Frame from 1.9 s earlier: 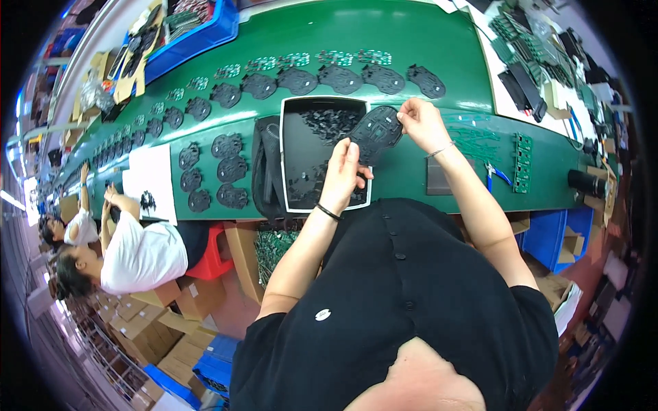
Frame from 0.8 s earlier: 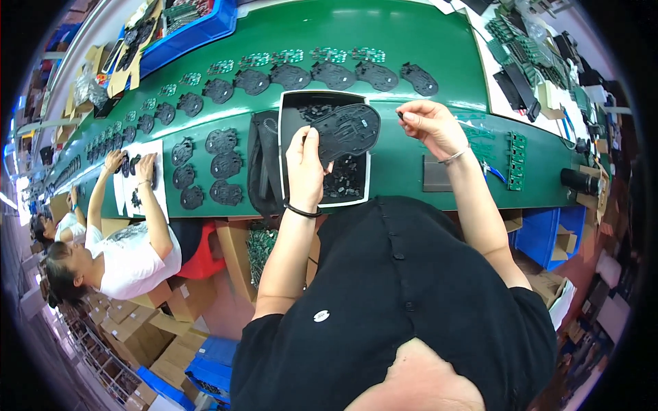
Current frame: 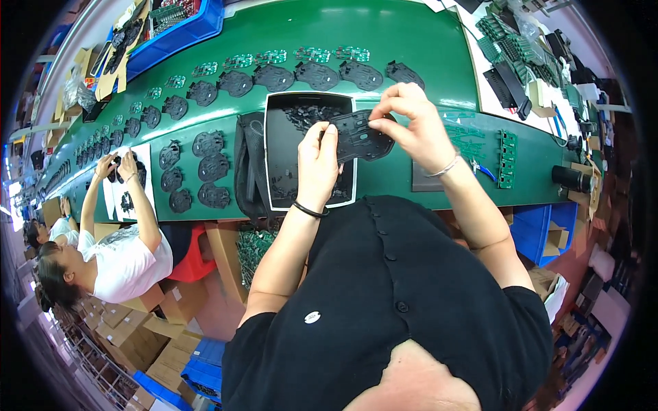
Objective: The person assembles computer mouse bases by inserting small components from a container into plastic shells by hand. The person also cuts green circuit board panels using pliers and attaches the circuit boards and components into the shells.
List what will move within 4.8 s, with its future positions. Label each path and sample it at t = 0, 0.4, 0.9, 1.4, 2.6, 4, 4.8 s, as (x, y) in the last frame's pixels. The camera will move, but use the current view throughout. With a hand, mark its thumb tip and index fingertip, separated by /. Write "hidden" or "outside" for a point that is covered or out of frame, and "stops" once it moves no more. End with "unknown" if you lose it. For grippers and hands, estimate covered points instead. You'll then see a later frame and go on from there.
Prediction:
black plastic mouse base: (360, 137) (364, 136) (370, 135) (375, 133) (434, 79) (427, 80) (427, 80)
black plastic mouse base: (209, 143) (209, 143) (209, 143) (209, 143) (209, 143) (228, 133) (338, 124)
small black plastic component: hidden hidden hidden hidden hidden (347, 145) (400, 114)
left hand: (333, 127)/(339, 129) (339, 130)/(346, 132) (347, 130)/(352, 133) (346, 122)/(355, 125) (326, 128)/(330, 129) (226, 117)/(217, 118) (309, 106)/(316, 112)
right hand: (379, 125)/(379, 118) (370, 123)/(379, 110) (372, 124)/(381, 113) (403, 119)/(402, 119) (430, 97)/(428, 98) (349, 146)/(347, 148) (407, 115)/(397, 113)

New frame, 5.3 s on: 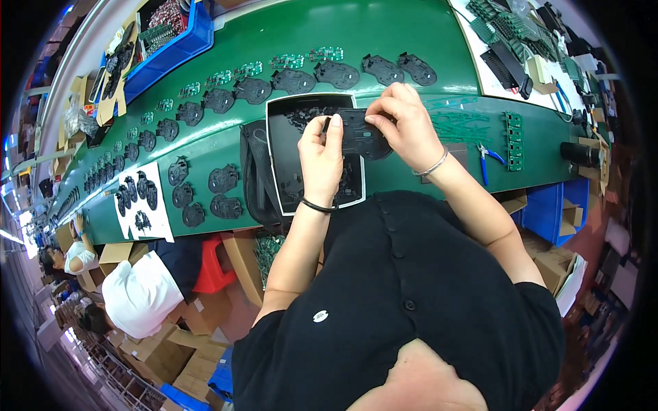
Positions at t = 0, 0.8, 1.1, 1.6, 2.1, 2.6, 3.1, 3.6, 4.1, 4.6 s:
black plastic mouse base: (360, 134) (380, 126) (440, 73) (445, 74) stops
green circuit board panel: (514, 141) (514, 141) (514, 141) (514, 141) (514, 141) (514, 141) (512, 137) (487, 118) (368, 140) (397, 146)
blue-handled cutting pliers: (485, 155) (485, 155) (485, 155) (485, 155) (485, 155) (485, 155) (485, 155) (486, 157) (486, 158) (472, 126)
left hand: (337, 118)/(342, 125) (345, 110)/(350, 113) (321, 119)/(323, 117) (306, 135)/(310, 135) (314, 128)/(319, 129) (312, 128)/(316, 128) (317, 126)/(321, 126) (401, 125)/(400, 117) (321, 114)/(340, 112) (351, 118)/(365, 109)
right hand: (374, 118)/(378, 113) (407, 116)/(407, 116) (457, 82)/(457, 83) (458, 79)/(461, 79) (444, 80)/(448, 68) (441, 83)/(446, 69) (498, 144)/(522, 134) (474, 141)/(499, 109) (483, 175)/(500, 147) (479, 144)/(472, 118)

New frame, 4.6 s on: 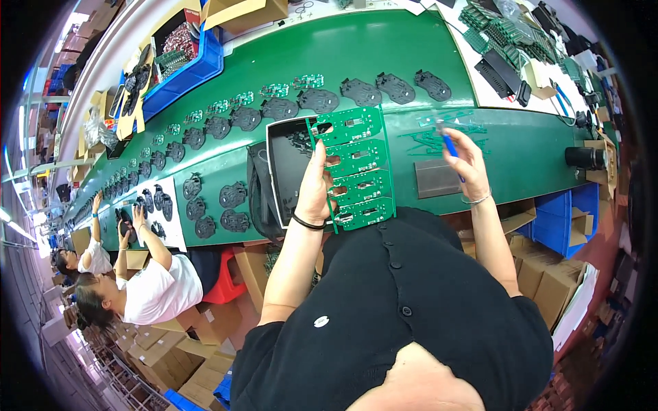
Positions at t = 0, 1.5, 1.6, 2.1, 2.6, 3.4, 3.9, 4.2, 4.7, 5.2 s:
green circuit board panel: (354, 167) (352, 170) (352, 170) (355, 170) (345, 167) (339, 159) (352, 157) (349, 159) stops
blue-handled cutting pliers: (447, 140) (396, 120) (394, 120) (396, 122) (410, 110) (398, 133) (395, 135) stops
left hand: (316, 144)/(335, 133) (318, 144)/(335, 128) (318, 143)/(336, 127) (324, 143)/(340, 129) (307, 149)/(323, 137) (294, 145)/(322, 123) (312, 139)/(313, 124) (312, 141)/(313, 124) (309, 140)/(312, 125) (303, 142)/(311, 126)
right hand: (452, 158)/(447, 131) (416, 135)/(402, 99) (416, 134)/(401, 99) (419, 137)/(404, 105) (422, 127)/(421, 98) (416, 146)/(411, 115) (419, 149)/(405, 112) (415, 149)/(401, 113) (415, 151)/(402, 115) (413, 149)/(404, 118)

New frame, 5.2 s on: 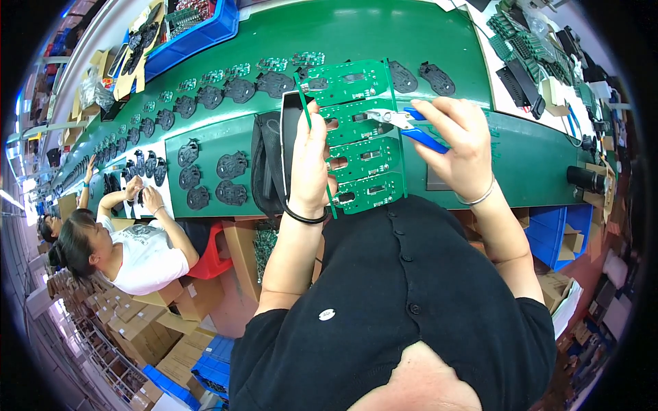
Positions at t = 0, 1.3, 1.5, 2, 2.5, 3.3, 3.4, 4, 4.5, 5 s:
green circuit board panel: (356, 139) (345, 135) (345, 136) (344, 137) (342, 135) (339, 132) (336, 130) (340, 143) (342, 128) (337, 122)
blue-handled cutting pliers: (405, 121) (397, 140) (391, 146) (391, 147) (390, 146) (388, 144) (387, 143) (401, 122) (429, 126) (395, 164)
left hand: (311, 115)/(321, 100) (299, 111)/(314, 94) (300, 111)/(313, 94) (300, 112)/(313, 95) (298, 108)/(311, 93) (292, 106)/(304, 93) (289, 108)/(302, 92) (296, 119)/(333, 101) (291, 108)/(316, 93) (291, 97)/(310, 82)
right hand: (426, 139)/(423, 105) (426, 155)/(412, 115) (418, 160)/(405, 123) (417, 164)/(404, 128) (419, 159)/(401, 123) (411, 161)/(399, 127) (409, 161)/(398, 127) (415, 137)/(417, 111) (439, 144)/(442, 111) (421, 175)/(406, 140)

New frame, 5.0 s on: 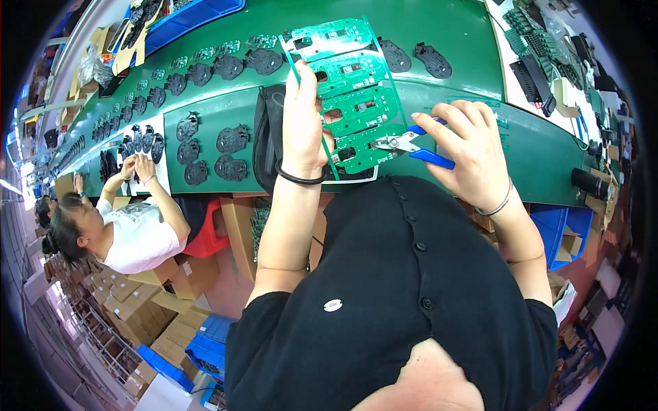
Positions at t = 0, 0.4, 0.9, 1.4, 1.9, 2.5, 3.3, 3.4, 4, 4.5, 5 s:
green circuit board panel: (351, 95) (351, 95) (347, 93) (350, 97) (348, 97) (347, 95) (353, 96) (353, 96) (363, 118) (380, 116) (413, 126)
blue-handled cutting pliers: (410, 144) (410, 144) (409, 142) (416, 143) (408, 142) (420, 134) (408, 143) (407, 143) (428, 100) (490, 143) (516, 163)
left hand: (303, 65)/(323, 52) (304, 65)/(324, 53) (300, 68)/(318, 59) (303, 74)/(326, 63) (302, 67)/(323, 57) (302, 69)/(321, 59) (304, 66)/(330, 60) (306, 67)/(330, 61) (326, 87)/(358, 80) (355, 85)/(388, 82) (395, 92)/(419, 99)
right hand: (436, 158)/(424, 119) (436, 162)/(425, 122) (432, 158)/(420, 122) (439, 154)/(430, 121) (436, 154)/(419, 118) (441, 151)/(430, 116) (436, 158)/(419, 122) (435, 156)/(418, 122) (436, 118)/(440, 94) (480, 151)/(495, 145) (469, 127)/(473, 116)

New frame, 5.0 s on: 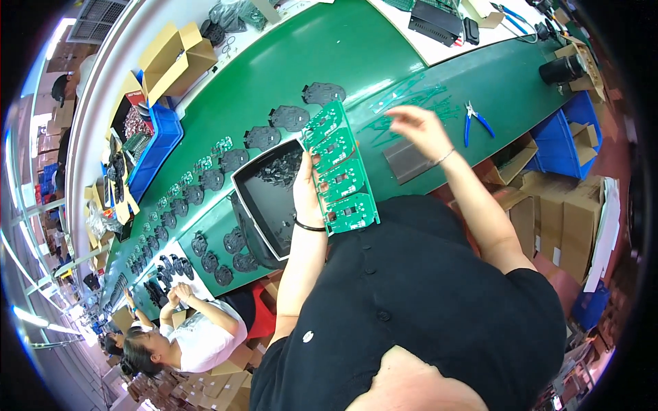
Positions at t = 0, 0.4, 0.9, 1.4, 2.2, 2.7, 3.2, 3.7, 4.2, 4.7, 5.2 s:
green circuit board panel: (339, 169) (354, 165) (376, 153) (408, 131) (421, 136) (402, 128) (391, 133) (342, 137) (364, 142) (362, 136) (410, 136)
thin green circuit board edge strip: hidden hidden hidden hidden hidden hidden (402, 168) (414, 145) (430, 113) stops
left hand: (306, 153)/(332, 141) (318, 146)/(337, 142) (347, 135)/(355, 132) (377, 134)/(363, 119) (414, 144)/(409, 139) (392, 127)/(389, 121) (374, 139)/(377, 129) (341, 161)/(376, 141) (340, 157)/(351, 136) (340, 148)/(349, 131) (406, 152)/(406, 132)
right hand: (399, 126)/(397, 112) (416, 120)/(415, 128) (529, 149)/(532, 152) (429, 142)/(427, 129) (435, 132)/(433, 129) (421, 114)/(412, 100) (416, 132)/(417, 135) (402, 109)/(396, 110) (389, 124)/(391, 125) (384, 168)/(383, 161) (424, 130)/(419, 115)

